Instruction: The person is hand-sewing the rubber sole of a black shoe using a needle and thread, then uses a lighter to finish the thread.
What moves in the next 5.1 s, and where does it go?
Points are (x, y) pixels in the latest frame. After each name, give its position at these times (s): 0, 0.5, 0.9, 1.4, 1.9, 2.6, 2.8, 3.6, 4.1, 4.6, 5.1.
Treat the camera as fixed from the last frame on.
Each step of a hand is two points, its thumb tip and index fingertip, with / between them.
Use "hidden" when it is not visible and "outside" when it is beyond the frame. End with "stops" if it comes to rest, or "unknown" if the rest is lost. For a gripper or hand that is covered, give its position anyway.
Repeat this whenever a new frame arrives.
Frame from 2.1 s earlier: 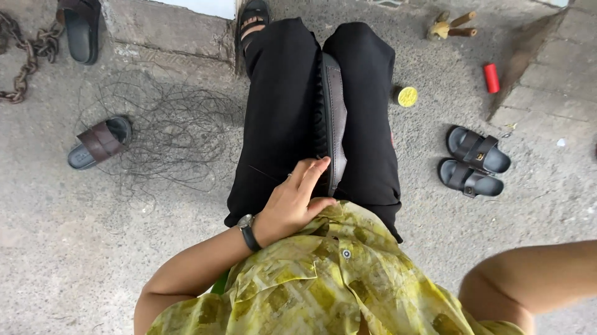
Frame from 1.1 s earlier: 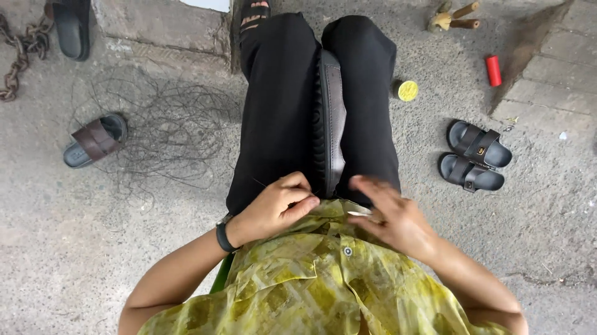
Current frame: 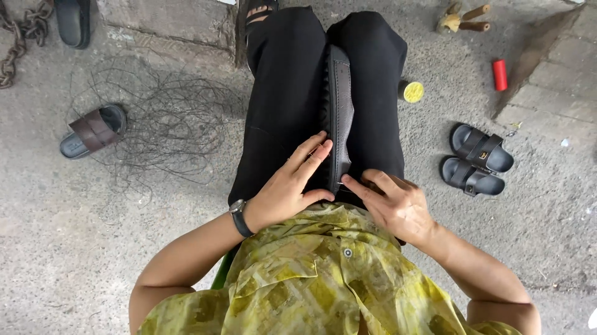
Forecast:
black shoe with rubber sole: (338, 121) (340, 117) (337, 116) (337, 112) (337, 113) (337, 111) (339, 110) (336, 108) (337, 108) (338, 112) (339, 100)
sewing awl needle: (342, 183) (335, 178) (353, 186) (358, 203) (355, 193) (351, 181) (345, 174) (349, 177) (438, 182) (548, 188) (384, 197)
black sewing thread: (292, 149) (270, 156) (255, 161) (274, 165) (290, 151) (316, 128) (319, 141) (328, 179) (282, 159) (273, 160) (378, 120)
left hand: (335, 197)/(333, 140) (342, 195)/(334, 144) (332, 190)/(332, 179) (347, 193)/(348, 191) (337, 200)/(331, 179) (311, 88)/(311, 111) (326, 173)/(326, 138) (331, 198)/(330, 192) (351, 183)/(357, 170) (341, 191)/(333, 187) (335, 140)/(341, 166)
right hand: (369, 192)/(347, 179) (350, 190)/(349, 178) (353, 194)/(358, 181) (387, 202)/(361, 191) unknown

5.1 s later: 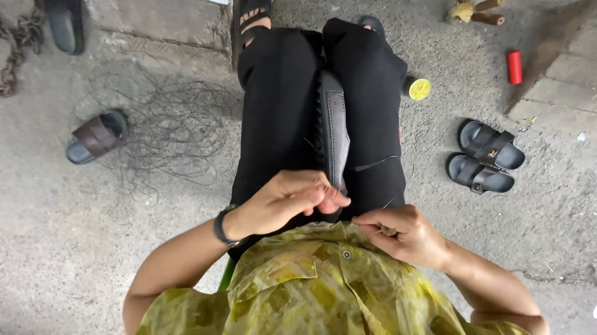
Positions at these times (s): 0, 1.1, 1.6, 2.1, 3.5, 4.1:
sewing awl needle: (381, 229) (334, 198) (343, 201) (348, 222) (340, 196) (332, 188)
black sewing thread: (371, 165) (364, 156) (365, 151) (269, 194) (265, 161) (259, 161)
left hand: (326, 188)/(334, 209) (338, 208)/(323, 189) (335, 209)/(328, 187) (335, 222)/(334, 222) (330, 207)/(322, 179) (337, 203)/(321, 182)
right hand: (368, 228)/(353, 223) (355, 209)/(342, 195) (367, 211)/(350, 198) (381, 223)/(361, 217) (368, 202)/(342, 192) (351, 200)/(343, 190)

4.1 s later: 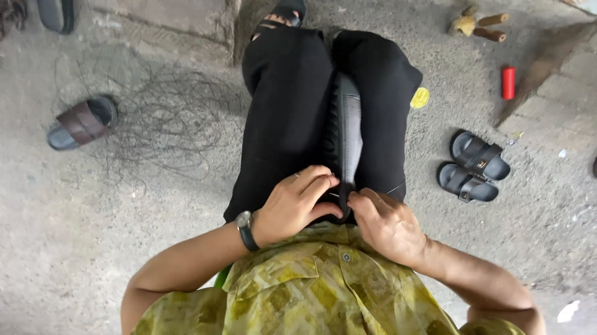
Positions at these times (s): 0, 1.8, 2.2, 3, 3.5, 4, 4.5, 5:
black shoe with rubber sole: (345, 145) (343, 148) (348, 148) (343, 153) (342, 156) (344, 163) (343, 171) (344, 173)
sewing awl needle: (337, 195) hidden (383, 225) (348, 201) (330, 202) (349, 217) (368, 240) (379, 217)
black sewing thread: (266, 166) (376, 199) (404, 183) (272, 170) (266, 172) (255, 213) (275, 207) (361, 229)
left hand: (344, 211)/(329, 190) (341, 231)/(332, 207) (326, 186)/(337, 205) (336, 214)/(331, 178) (339, 221)/(331, 187) (325, 247)/(335, 249) (341, 236)/(352, 232) (346, 249)/(335, 246)
right hand: (356, 208)/(348, 198) (521, 166)/(525, 155) (372, 229)/(360, 224) (374, 208)/(348, 199) (352, 214)/(343, 204) (350, 227)/(352, 211) (393, 246)/(371, 234) (417, 228)/(408, 220)

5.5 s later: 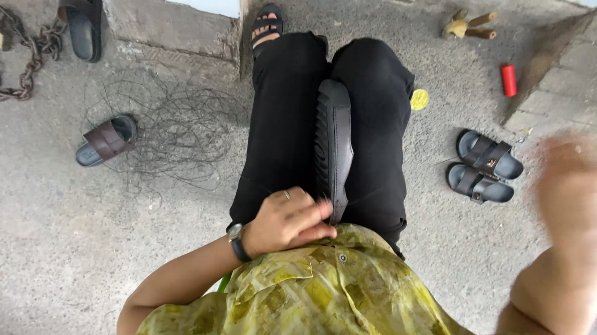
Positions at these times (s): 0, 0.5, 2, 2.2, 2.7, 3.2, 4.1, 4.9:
black shoe with rubber sole: (333, 151) (334, 138) (329, 146) (332, 149) stops
sewing awl needle: (375, 208) (376, 216) (343, 196) (336, 194) (354, 202) (376, 199) (345, 186) (336, 184)
black sewing thread: (366, 197) (384, 177) (376, 183) (383, 183) (268, 181) (357, 201) (277, 137) (259, 166)
left hand: (335, 230)/(322, 206) (321, 154)/(327, 182) (318, 215)/(325, 209) (327, 205)/(316, 192) (337, 213)/(342, 212) (329, 207)/(311, 203) (333, 198)/(329, 160) (327, 195)/(325, 178)
right hand: (499, 181)/(485, 172) (362, 215)/(349, 212) (350, 206)/(351, 191) (352, 207)/(349, 191) (377, 215)/(362, 201) (404, 213)/(389, 186) (374, 192)/(345, 181) (353, 195)/(342, 179)

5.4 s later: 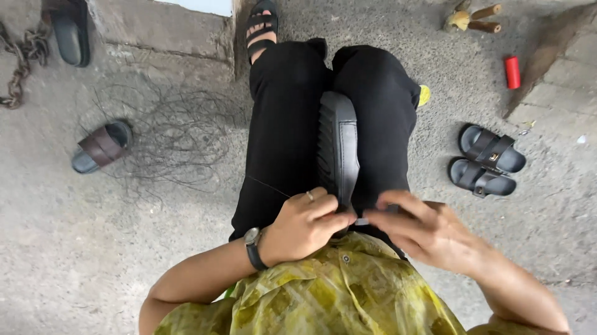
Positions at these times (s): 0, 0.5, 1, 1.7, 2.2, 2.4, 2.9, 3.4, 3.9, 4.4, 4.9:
sewing awl needle: (362, 221) (357, 211) (361, 209) (345, 200) (338, 194) (327, 189) (332, 187) (342, 189) (358, 209) (369, 219) (347, 188)
black sewing thread: (269, 186) (278, 186) (388, 171) (295, 148) (304, 159) (384, 188) (250, 182) (253, 184) (260, 174) (388, 176) (301, 155)
left hand: (347, 215)/(350, 216) (344, 226)/(344, 224) (322, 223)/(307, 192) (280, 98)/(289, 110) (327, 214)/(321, 144) (333, 211)/(325, 144) (323, 199)/(319, 181) (329, 202)/(328, 174) (333, 209)/(331, 209) (321, 194)/(335, 195) (285, 117)/(284, 98)
right hand: (394, 218)/(369, 217) (377, 213)/(364, 211) (389, 224)/(378, 187) (357, 206)/(344, 184) (375, 203)/(344, 190) (355, 201)/(342, 190) (348, 198)/(341, 185) (370, 201)/(350, 186) (396, 209)/(384, 199) (368, 215)/(359, 192) (374, 191)/(349, 180)

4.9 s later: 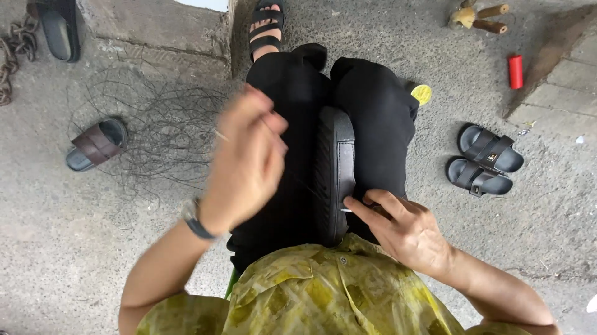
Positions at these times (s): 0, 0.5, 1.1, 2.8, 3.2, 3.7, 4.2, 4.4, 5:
sewing awl needle: (347, 210) (345, 204) (344, 204) (398, 209) (362, 215) (342, 200) (333, 195) (334, 194) hidden
black sewing thread: (300, 181) (265, 175) (248, 200) (377, 187) (318, 170) (262, 166) (264, 171) (312, 196) (258, 195)
left hand: (284, 142)/(283, 124) (333, 221)/(330, 167) (317, 218)/(322, 215) (325, 221)/(310, 224) (296, 105)/(319, 140) (330, 218)/(326, 170) (337, 215)/(328, 172) (325, 223)/(308, 223) (339, 212)/(329, 187)
right hand: (374, 214)/(349, 203) (382, 212)/(348, 201) (348, 216)/(352, 200) (432, 222)/(413, 190) (355, 208)/(346, 201) (374, 208)/(345, 199) (359, 202)/(348, 192) (353, 207)/(349, 194) (403, 202)/(366, 190)

